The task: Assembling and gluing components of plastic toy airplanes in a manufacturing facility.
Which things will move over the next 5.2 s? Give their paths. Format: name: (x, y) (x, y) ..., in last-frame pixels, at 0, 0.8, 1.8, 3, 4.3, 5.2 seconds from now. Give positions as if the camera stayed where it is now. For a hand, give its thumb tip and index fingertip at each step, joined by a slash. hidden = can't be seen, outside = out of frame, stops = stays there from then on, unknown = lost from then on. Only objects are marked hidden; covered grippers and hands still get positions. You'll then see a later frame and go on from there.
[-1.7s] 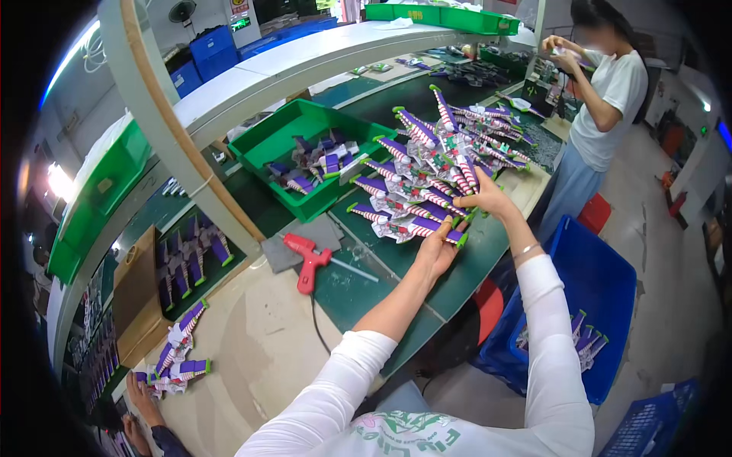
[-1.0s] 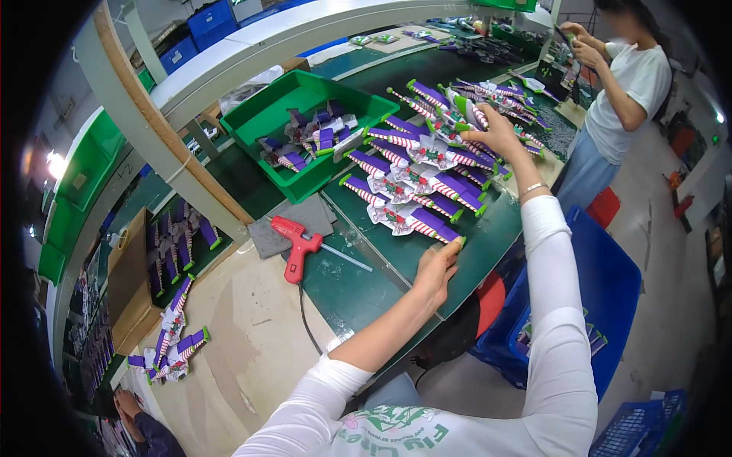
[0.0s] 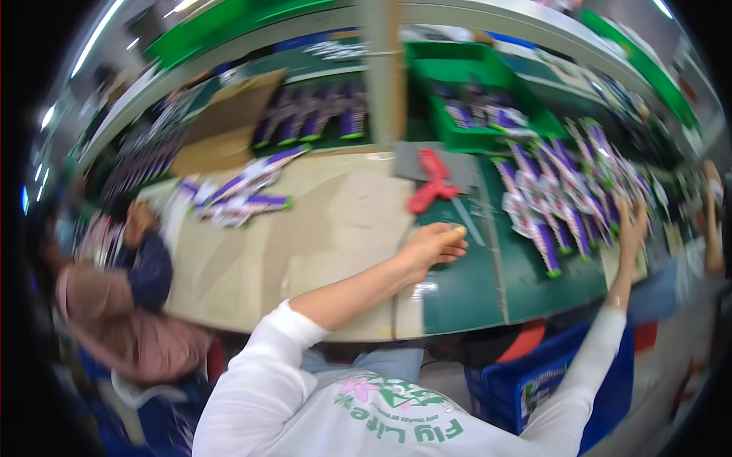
red hot glue gun: (435, 183) (435, 183) (435, 183) (435, 183) (361, 210) (329, 222)
bunch of purple and white toy wings: (606, 169) (590, 181) stops
bunch of three purple and white toy wings: (234, 197) (234, 197) (238, 183) (292, 211) (282, 213) (277, 214)
left hand: (463, 228)/(459, 236) (262, 235)/(270, 236) (231, 211)/(220, 216) (304, 249)/(307, 240) (302, 259)/(298, 251) (302, 259)/(299, 249)
right hand: (622, 200)/(635, 195) (320, 178)/(310, 159) (258, 215)/(272, 189) (306, 257)/(320, 257) (349, 239)/(353, 222) (327, 252)/(336, 238)

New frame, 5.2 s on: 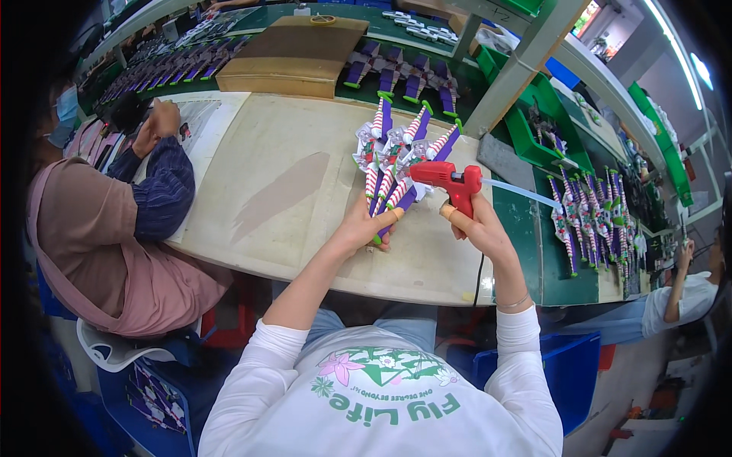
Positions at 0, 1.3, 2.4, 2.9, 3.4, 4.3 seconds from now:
red hot glue gun: (454, 183) (469, 161) (430, 146) (430, 145) (436, 132) (430, 132)
right hand: (445, 210)/(449, 200) (459, 188)/(464, 173) (430, 178)/(435, 161) (430, 174)/(438, 162) (433, 163)/(440, 145) (433, 161)/(439, 133)

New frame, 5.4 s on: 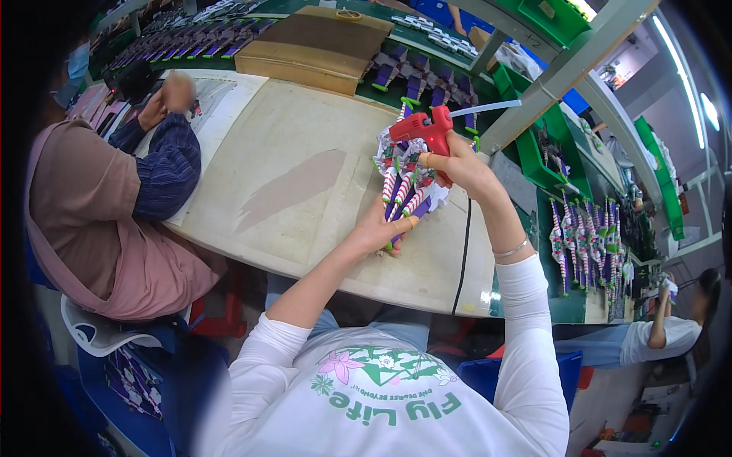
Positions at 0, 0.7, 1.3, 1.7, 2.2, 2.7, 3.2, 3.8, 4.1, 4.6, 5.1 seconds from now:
red hot glue gun: (428, 130) (434, 124) (511, 191) (517, 200) stops
bunch of three purple and white toy wings: (409, 167) (412, 165) (416, 168) (435, 178) (501, 207) (549, 234) (558, 235) (570, 231) (572, 238) (572, 242) (577, 242)
left hand: (417, 220)/(408, 206) (417, 220)/(405, 206) (415, 220)/(399, 210) (411, 251)/(409, 225) (413, 263)/(406, 225) (408, 250)/(397, 219) (408, 245)/(396, 217) (406, 243)/(395, 215) (410, 242)/(397, 214) (408, 245)/(396, 216) (415, 246)/(404, 222)
right hand: (420, 158)/(429, 147) (427, 147)/(438, 133) (504, 199)/(513, 208) (390, 216)/(411, 207) (468, 253)/(500, 233) (531, 268)/(558, 256) (542, 265)/(565, 261) (550, 258)/(577, 257) (548, 257)/(582, 260) (548, 268)/(579, 280) (564, 270)/(584, 274)

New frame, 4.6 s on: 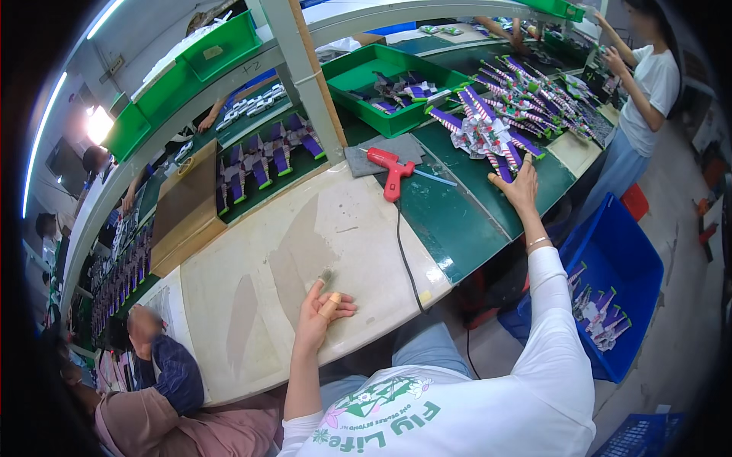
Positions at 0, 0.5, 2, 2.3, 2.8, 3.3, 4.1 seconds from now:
bunch of purple and white toy wings with wires: hidden (285, 146) (291, 139) (290, 142) (288, 142) (291, 125) (264, 133)
left hand: (336, 296)/(319, 278) (340, 292)/(329, 277) (223, 199)/(205, 210) unknown
right hand: (491, 177)/(529, 154) (499, 167)/(520, 150) (277, 152)/(273, 157) (272, 158)/(262, 166) (264, 167)/(258, 173) (260, 184)/(266, 177) (254, 187)/(266, 174)

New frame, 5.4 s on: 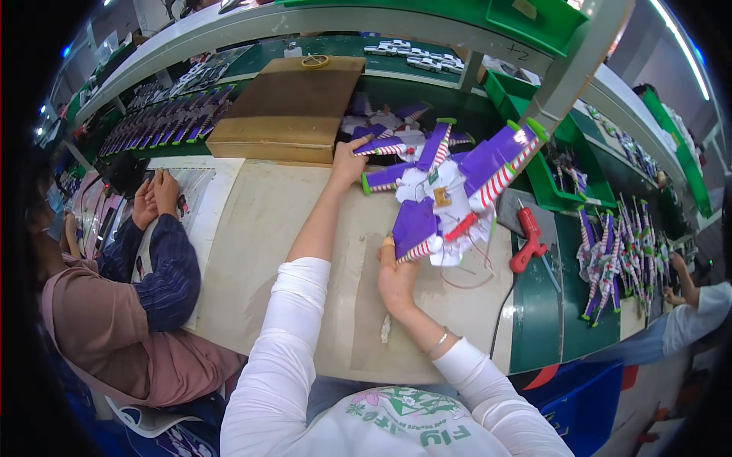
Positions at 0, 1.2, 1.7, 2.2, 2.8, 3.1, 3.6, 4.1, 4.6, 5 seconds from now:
bunch of purple and white toy wings with wires: (455, 208) (429, 313) (438, 300) stops
bunch of purple and white toy wings with wires: (414, 154) (417, 191) stops
purple and white toy wing: (377, 123) (371, 149) (402, 115) (325, 224) (311, 320) (308, 310) (312, 305) (309, 313) stops
small wired circuit board: hidden hidden (415, 147) (328, 296) (294, 365) (303, 355) (317, 339) (309, 336) (305, 356) (318, 348)
left hand: (364, 158)/(365, 138) (344, 161)/(373, 129) (374, 130)/(386, 100) (298, 241)/(293, 199) (266, 310)/(276, 285) (333, 364)/(319, 350) (333, 354)/(319, 344) (312, 349)/(308, 343) (310, 372)/(298, 365) (321, 362)/(318, 353)
right hand: (390, 241)/(391, 242) (343, 336)/(325, 329) (340, 326)/(325, 320) (334, 271)/(308, 288) (354, 357)/(348, 308) (365, 329)/(357, 300) (372, 326)/(358, 297) (348, 356)/(323, 338) (332, 355)/(322, 325) (328, 350)/(321, 325)

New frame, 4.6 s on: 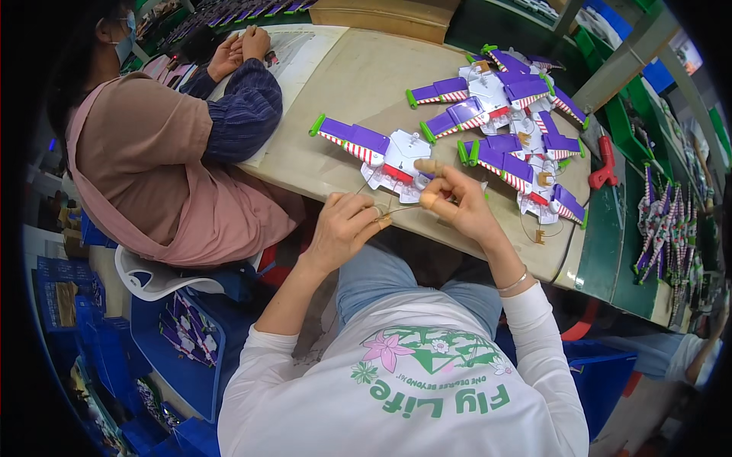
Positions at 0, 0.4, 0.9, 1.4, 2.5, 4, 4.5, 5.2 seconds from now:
small wired circuit board: (379, 214) (400, 202) (402, 200) (409, 197) (398, 175) (395, 184) hidden hidden
left hand: (384, 228)/(375, 215) (407, 209)/(405, 200) (413, 209)/(399, 186) (408, 203)/(396, 196) (390, 188)/(383, 199) (394, 202)/(383, 203) (397, 199)/(384, 200) (359, 174)/(343, 140)
right hand: (422, 203)/(417, 169) (415, 201)/(416, 170) (413, 202)/(412, 192) (417, 199)/(418, 198) (405, 178)/(412, 175) (409, 187)/(406, 179) (404, 185)/(407, 180) (407, 184)/(405, 166)

